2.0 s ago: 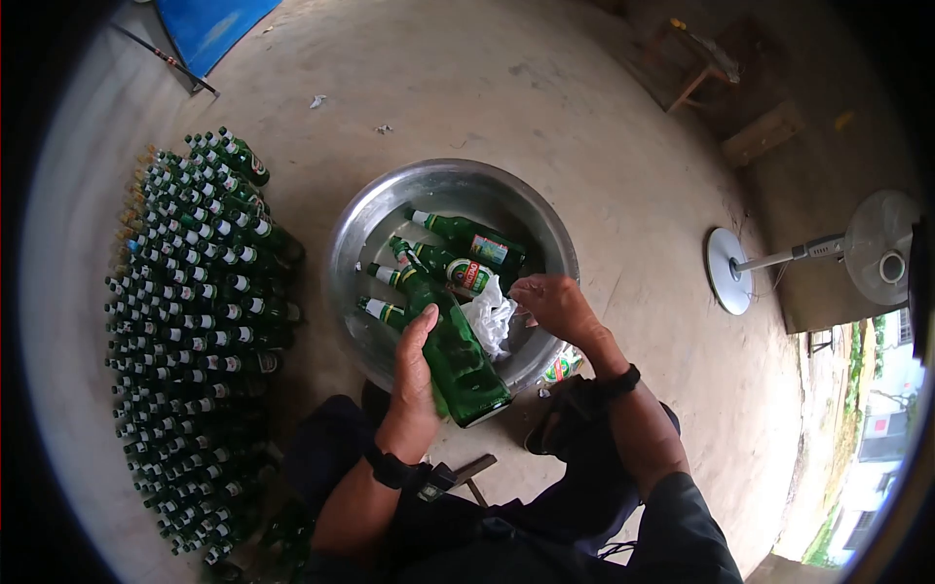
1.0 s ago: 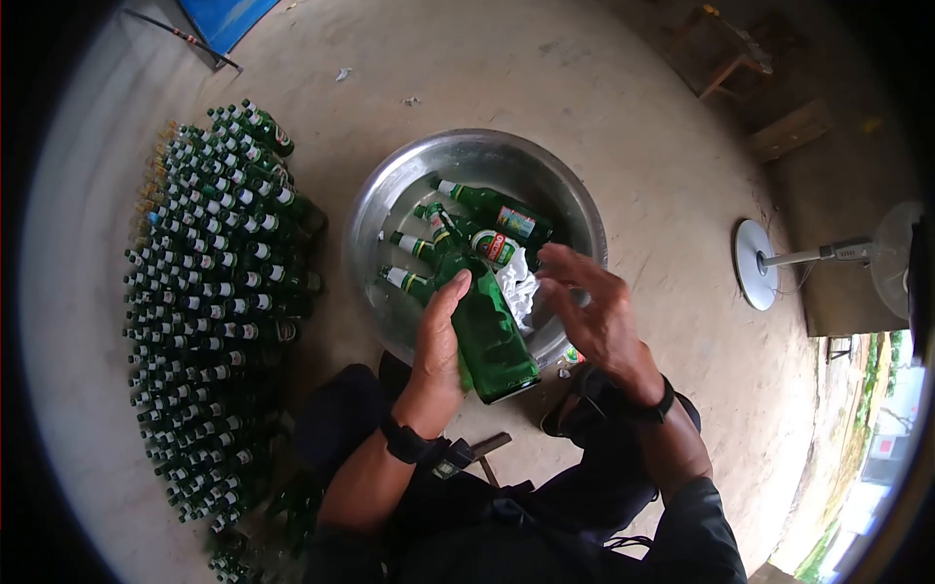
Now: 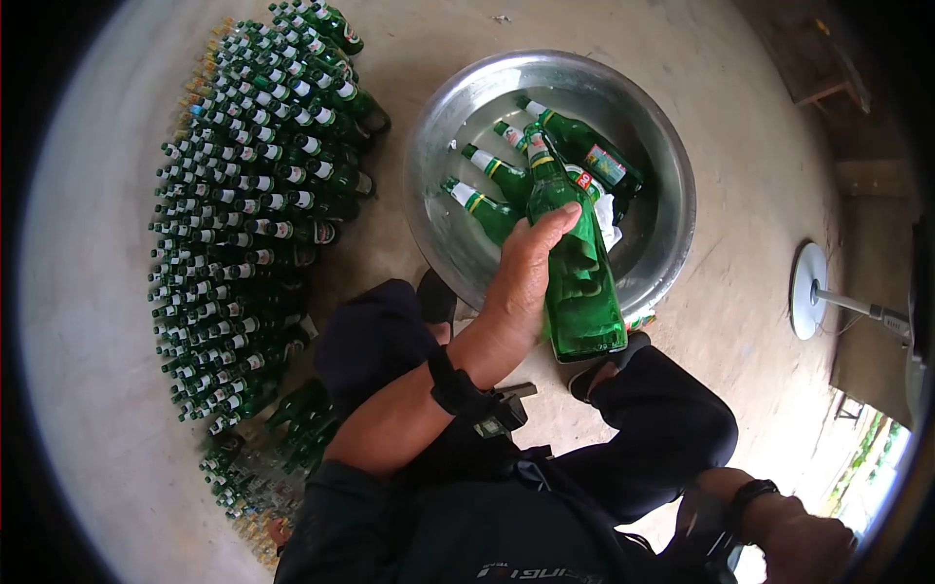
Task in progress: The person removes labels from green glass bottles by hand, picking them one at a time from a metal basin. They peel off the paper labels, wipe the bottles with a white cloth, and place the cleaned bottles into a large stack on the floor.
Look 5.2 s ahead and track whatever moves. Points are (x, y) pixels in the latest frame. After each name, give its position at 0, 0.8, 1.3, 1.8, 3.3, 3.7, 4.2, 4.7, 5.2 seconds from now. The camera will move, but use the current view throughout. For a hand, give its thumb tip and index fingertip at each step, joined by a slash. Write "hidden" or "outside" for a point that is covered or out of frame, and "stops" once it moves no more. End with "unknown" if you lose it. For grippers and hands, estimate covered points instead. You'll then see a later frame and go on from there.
green glass beer bottle: (573, 263) (569, 263) (577, 266) (584, 271) (603, 321) (593, 326) (629, 325) (643, 324) (644, 316)
crumpled white label paper: (606, 222) (605, 226) (603, 216) (610, 215) hidden hidden hidden (646, 243) (645, 237)
left hand: (569, 204)/(587, 209) (570, 208)/(590, 208) (586, 220)/(592, 220) (594, 230)/(596, 228) (621, 296)/(608, 258) (608, 293)/(602, 261) (644, 297)/(638, 272) (661, 313)/(653, 282) (666, 317)/(653, 276)

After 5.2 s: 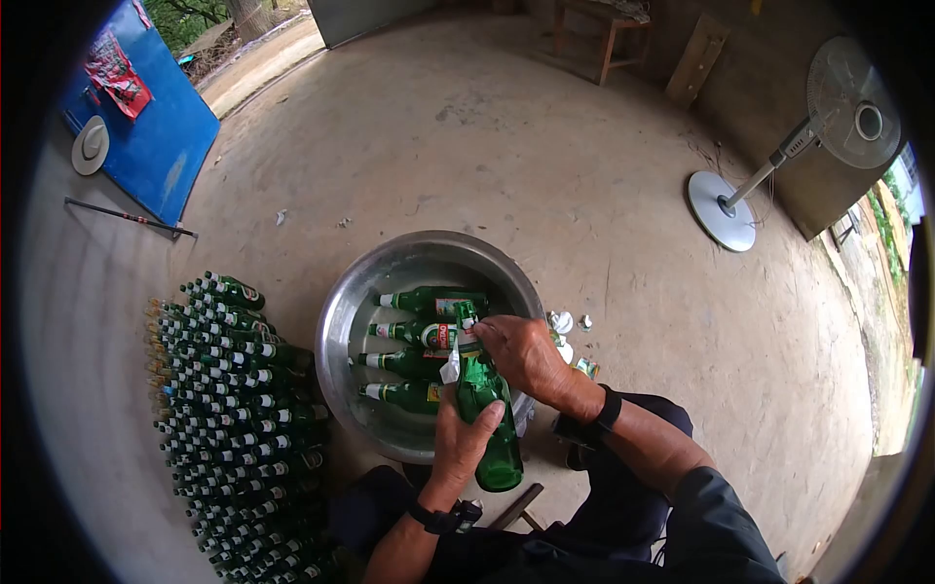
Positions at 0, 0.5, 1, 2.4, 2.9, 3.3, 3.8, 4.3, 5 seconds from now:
right hand: (479, 328)/(486, 337) (488, 318)/(498, 333) (485, 326)/(492, 337) (482, 335)/(485, 330) (487, 324)/(488, 324) (485, 327)/(485, 325) (494, 319)/(497, 322) (499, 312)/(498, 314) (496, 326)/(496, 324)

